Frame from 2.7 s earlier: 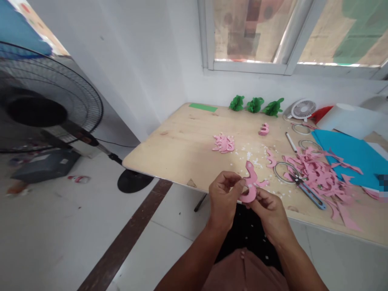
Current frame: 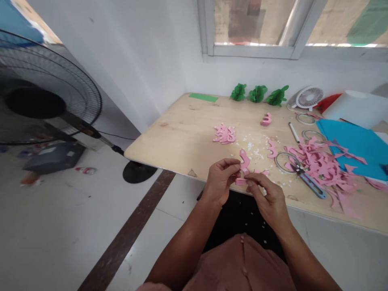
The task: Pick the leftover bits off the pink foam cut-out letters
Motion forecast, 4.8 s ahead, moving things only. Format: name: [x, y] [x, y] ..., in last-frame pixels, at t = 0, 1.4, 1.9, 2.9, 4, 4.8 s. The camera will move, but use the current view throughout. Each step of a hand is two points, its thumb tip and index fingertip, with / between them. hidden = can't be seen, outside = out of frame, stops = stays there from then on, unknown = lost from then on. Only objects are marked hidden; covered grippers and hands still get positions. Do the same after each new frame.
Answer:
pink foam cut-out shaped like a 3: [244, 167] [248, 171] [249, 171] [252, 168] [255, 171] [251, 171]
left hand: [242, 166]/[239, 164] [246, 170]/[244, 166] [247, 170]/[245, 166] [241, 180]/[244, 174] [243, 190]/[249, 184] [242, 187]/[243, 183]
right hand: [250, 184]/[243, 178] [250, 188]/[247, 186] [252, 189]/[249, 186] [255, 185]/[254, 182] [257, 187]/[268, 166] [252, 187]/[255, 172]

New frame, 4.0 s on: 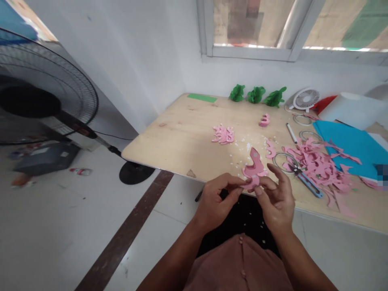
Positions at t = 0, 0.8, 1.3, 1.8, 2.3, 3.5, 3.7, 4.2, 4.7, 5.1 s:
pink foam cut-out shaped like a 3: [254, 171] [250, 171] [246, 171] [245, 180] [243, 184] [257, 221] [258, 231] [266, 246] [286, 254] [278, 238]
left hand: [242, 190]/[249, 184] [241, 187]/[242, 183] [242, 187]/[240, 183] [247, 176]/[246, 177] [244, 175]/[243, 176] [252, 197]/[251, 201] [253, 204]/[252, 210] [259, 225]/[260, 217] [283, 247]/[277, 237] [276, 238]/[271, 228]
right hand: [256, 187]/[267, 166] [250, 187]/[254, 172] [250, 184]/[248, 178] [247, 188]/[242, 183] [246, 193]/[241, 188] [256, 210]/[248, 213] [257, 217]/[250, 221] [271, 234]/[260, 236] [296, 242]/[279, 246] [280, 245]/[268, 241]

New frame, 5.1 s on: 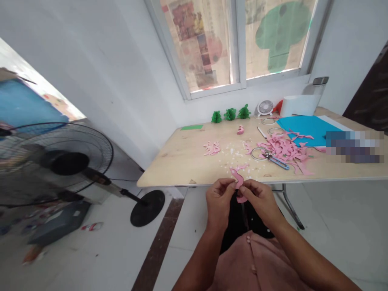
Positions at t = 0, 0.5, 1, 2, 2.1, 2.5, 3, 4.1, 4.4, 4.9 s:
pink foam cut-out shaped like a 3: [239, 186] [234, 181] [228, 170] [227, 165] [227, 165] [226, 164] [226, 164] [225, 165] stops
left hand: [236, 184]/[235, 182] [230, 178]/[228, 176] [225, 170]/[225, 171] [226, 168]/[227, 169] [226, 168]/[227, 169] [225, 168]/[226, 169] [225, 168]/[226, 169] [223, 168]/[224, 169] stops
right hand: [240, 188]/[237, 192] [238, 182]/[234, 185] [235, 171]/[234, 169] [229, 170]/[229, 173] [230, 170]/[229, 173] [228, 169]/[228, 173] [229, 169]/[227, 173] [229, 171]/[227, 174] [234, 167]/[233, 170] [245, 166]/[244, 165]

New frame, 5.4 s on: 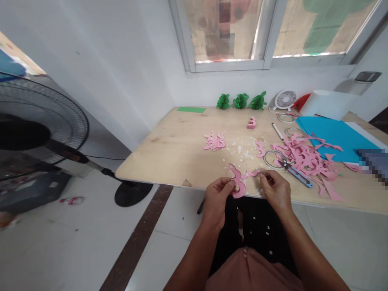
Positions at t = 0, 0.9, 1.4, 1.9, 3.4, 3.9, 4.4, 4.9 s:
pink foam cut-out shaped like a 3: [238, 181] [242, 185] [243, 191] [244, 195] [246, 201] stops
left hand: [236, 183]/[235, 183] [241, 186]/[240, 187] [239, 184]/[239, 181] [241, 185]/[241, 186] [238, 189]/[241, 186] [239, 188]/[242, 188] stops
right hand: [261, 177]/[261, 178] [257, 177]/[252, 173] [245, 183]/[242, 184] [244, 186]/[241, 188] [244, 189]/[241, 189] stops

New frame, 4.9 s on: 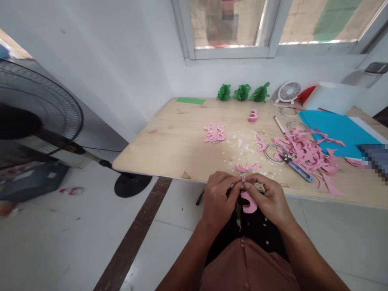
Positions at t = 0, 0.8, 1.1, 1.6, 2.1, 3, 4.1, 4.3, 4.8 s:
pink foam cut-out shaped like a 3: [248, 197] [248, 198] [248, 198] [247, 197] [242, 184] [239, 182] [237, 178] stops
left hand: [240, 184]/[245, 181] [239, 183]/[244, 184] [239, 182]/[242, 185] [238, 178]/[240, 179] [234, 176]/[236, 178] [237, 183]/[241, 183] stops
right hand: [246, 184]/[242, 185] [245, 184]/[242, 186] [245, 184]/[243, 187] [245, 183]/[242, 185] [252, 178]/[250, 175] [244, 183]/[242, 186] stops

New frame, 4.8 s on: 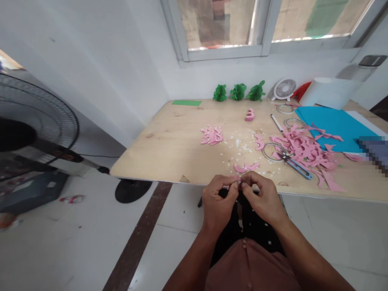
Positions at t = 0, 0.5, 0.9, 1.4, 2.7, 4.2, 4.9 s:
pink foam cut-out shaped like a 3: [235, 179] [234, 178] [234, 179] [239, 181] [237, 181] [244, 191] [242, 191]
left hand: [236, 185]/[239, 185] [236, 185]/[240, 184] [236, 187]/[241, 186] [234, 184]/[238, 183] [234, 184]/[238, 183] [230, 176]/[229, 181] [227, 175]/[228, 178]
right hand: [244, 185]/[243, 189] [243, 184]/[242, 189] [244, 185]/[242, 190] [245, 184]/[242, 188] [242, 184]/[238, 187] [264, 167]/[263, 158] [245, 188]/[239, 190]

